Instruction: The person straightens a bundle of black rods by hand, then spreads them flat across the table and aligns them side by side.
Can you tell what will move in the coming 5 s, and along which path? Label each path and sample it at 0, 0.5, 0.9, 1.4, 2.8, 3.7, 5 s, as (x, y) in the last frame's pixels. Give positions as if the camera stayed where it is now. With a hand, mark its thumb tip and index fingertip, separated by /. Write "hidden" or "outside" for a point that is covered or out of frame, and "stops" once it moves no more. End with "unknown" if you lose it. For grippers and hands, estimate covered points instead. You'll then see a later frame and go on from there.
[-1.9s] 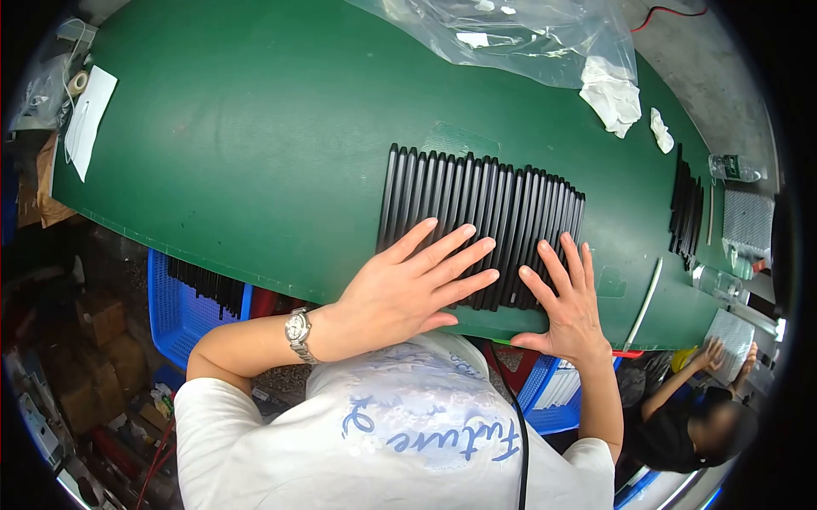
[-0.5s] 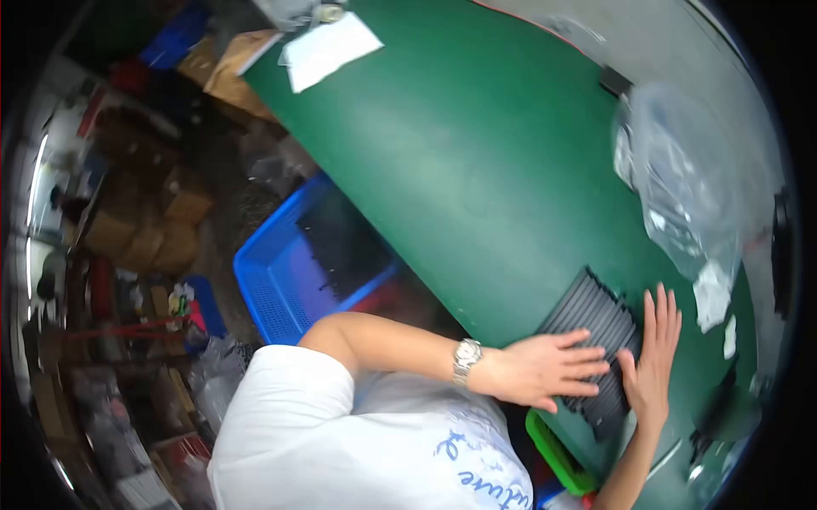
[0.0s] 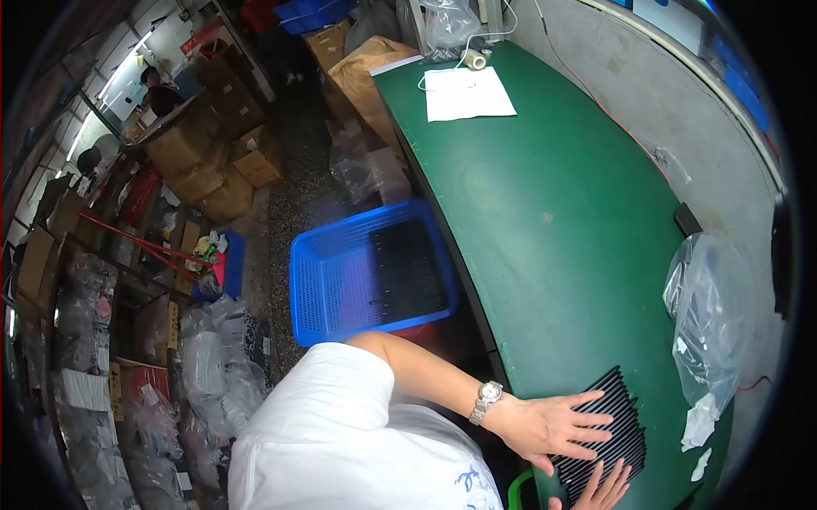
row of black rods: (603, 433) (603, 440) (607, 449) (606, 457) stops
left hand: (541, 476)/(592, 457) (545, 483)/(587, 466) (548, 492)/(591, 478) (539, 464)/(595, 444) unknown
right hand: (547, 495)/(601, 459) (536, 503)/(591, 469) outside/(592, 489) (596, 509)/(636, 494) (559, 496)/(598, 478) (548, 500)/(581, 485) (560, 503)/(591, 488)

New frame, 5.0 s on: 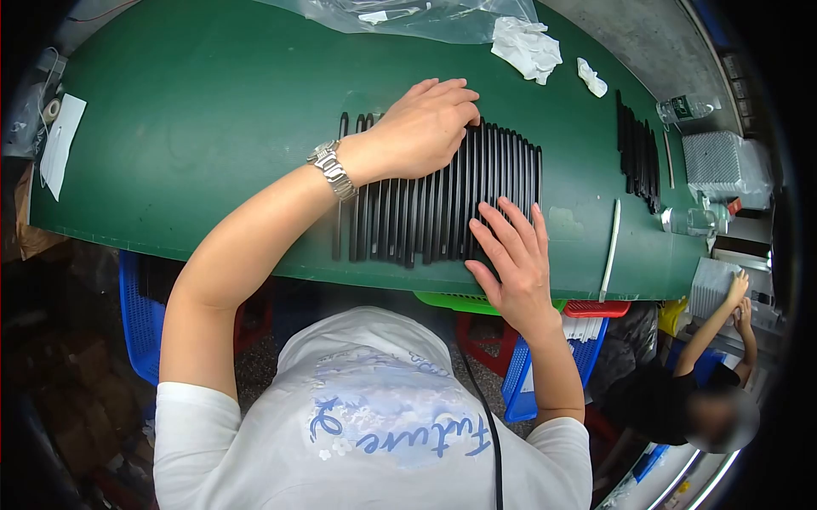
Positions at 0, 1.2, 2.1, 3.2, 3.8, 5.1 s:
row of black rods: (440, 191) (435, 200) (453, 195) (441, 181) (461, 186) (450, 187)
single black rod: (470, 189) (489, 212) hidden hidden hidden hidden
left hand: (458, 131)/(471, 119) (486, 146)/(476, 139) (383, 193)/(403, 131) (421, 274)/(448, 201) (455, 280)/(485, 207) (448, 277)/(493, 225)
right hand: (473, 266)/(476, 224) (487, 282)/(497, 237) (536, 295)/(546, 269) (450, 266)/(454, 191) (491, 268)/(497, 196) (498, 147)/(501, 130)

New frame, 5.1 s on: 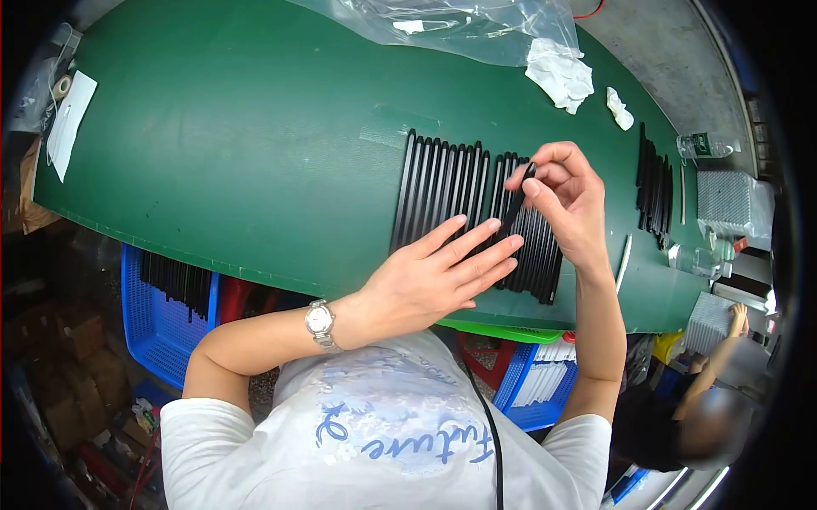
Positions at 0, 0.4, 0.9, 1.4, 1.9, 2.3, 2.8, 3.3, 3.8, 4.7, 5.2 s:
single black rod: (513, 210) (506, 232) (503, 255) (502, 266) (503, 275) (501, 276) (496, 275) (498, 282) (487, 280) hidden hidden
left hand: (458, 304)/(509, 261) (452, 339)/(505, 293) (443, 348)/(490, 313) (443, 343)/(486, 322) (448, 356)/(485, 339) (448, 358)/(484, 341) (446, 359)/(476, 341) (448, 364)/(473, 349) (436, 360)/(463, 345) (382, 230)/(411, 185) (476, 154)/(508, 131)
right hand: (526, 185)/(530, 167) (510, 221)/(508, 181) (499, 242)/(502, 223) (498, 254)/(505, 242) (515, 254)/(502, 233) (511, 260)/(496, 232) (500, 267)/(492, 233) (533, 231)/(501, 247) (511, 250)/(487, 242) (520, 287)/(566, 240) (490, 293)/(530, 232)

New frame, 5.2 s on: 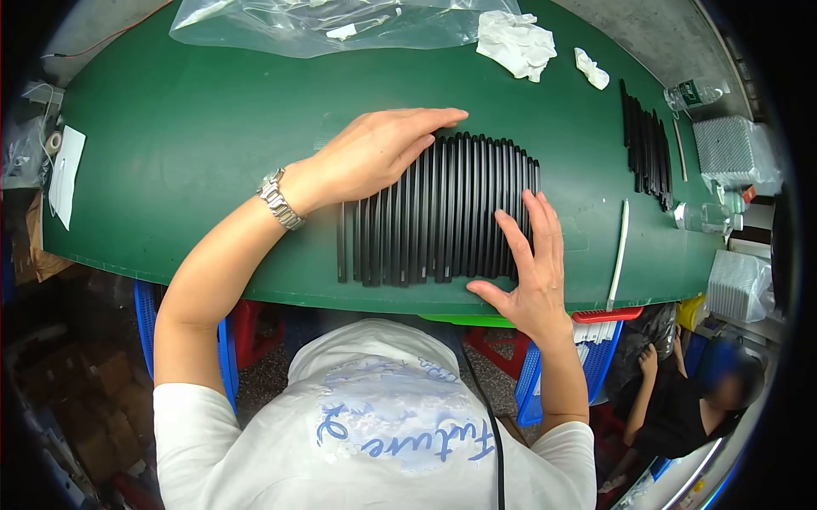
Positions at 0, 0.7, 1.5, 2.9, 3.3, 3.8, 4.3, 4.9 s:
row of black rods: (440, 208) (439, 208) (431, 218) (439, 217) (439, 212) (423, 219) (421, 205) (451, 212)
single black rod: hidden (455, 199) (462, 232) hidden hidden hidden hidden hidden
left hand: (427, 142)/(458, 112) (447, 135)/(450, 123) (458, 143)/(442, 143) (398, 186)/(409, 146) (461, 157)/(485, 116) (476, 157)/(510, 136) (377, 301)/(399, 223) (434, 308)/(474, 241)
right hand: (474, 282)/(501, 212) (452, 280)/(460, 230) (456, 315)/(475, 280) (520, 343)/(522, 316) (492, 289)/(538, 224) (474, 295)/(511, 224) (429, 321)/(417, 245) (481, 325)/(483, 251)

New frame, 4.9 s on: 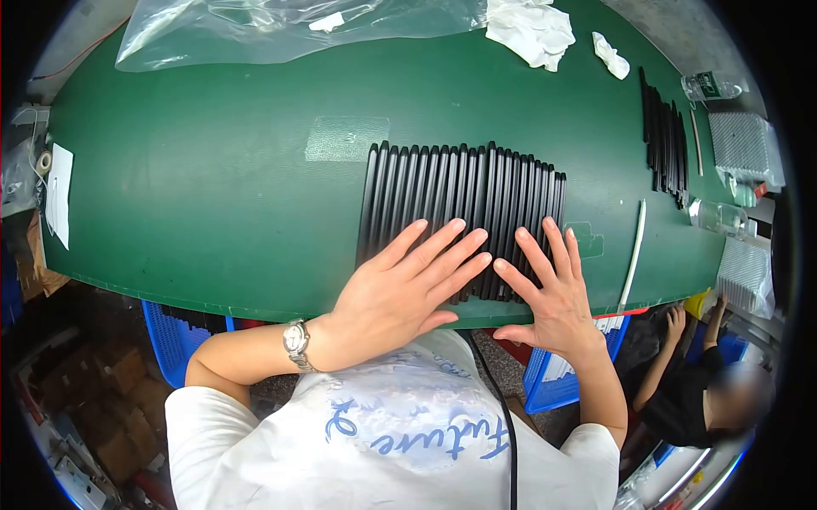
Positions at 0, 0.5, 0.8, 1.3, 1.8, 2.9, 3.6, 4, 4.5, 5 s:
single black rod: hidden hidden hidden hidden hidden (541, 236) (542, 241) (561, 225) (661, 152) hidden

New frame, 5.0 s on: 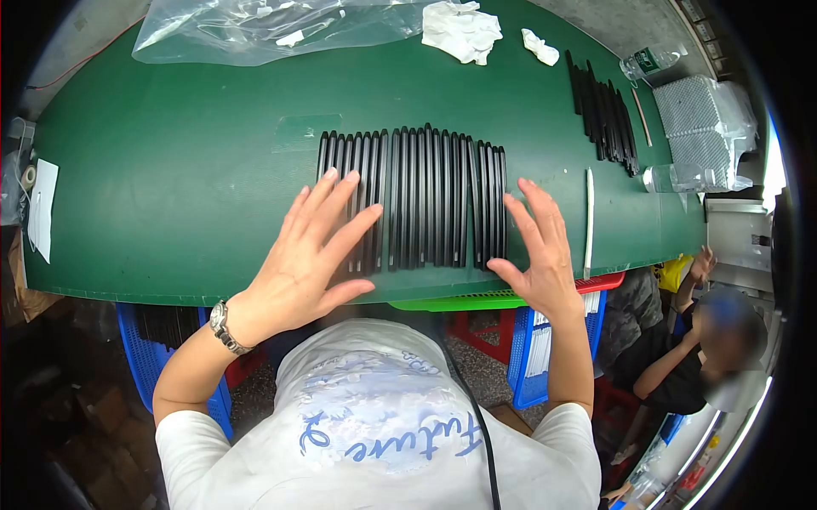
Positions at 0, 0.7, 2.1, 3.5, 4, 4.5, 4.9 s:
row of black rods: (411, 200) (419, 197) (428, 198) (338, 209) (347, 218) (341, 210) (340, 213)
left hand: (361, 285)/(376, 210) (390, 292)/(423, 228) (410, 295)/(442, 229) (256, 206)/(276, 177) (343, 173)/(361, 130) (353, 159)/(353, 117) (357, 146)/(349, 111)
right hand: (491, 258)/(506, 197) (438, 302)/(435, 223) (460, 303)/(454, 231) (472, 195)/(469, 162) (379, 157)/(381, 115) (363, 277)/(362, 210) (378, 271)/(387, 227)

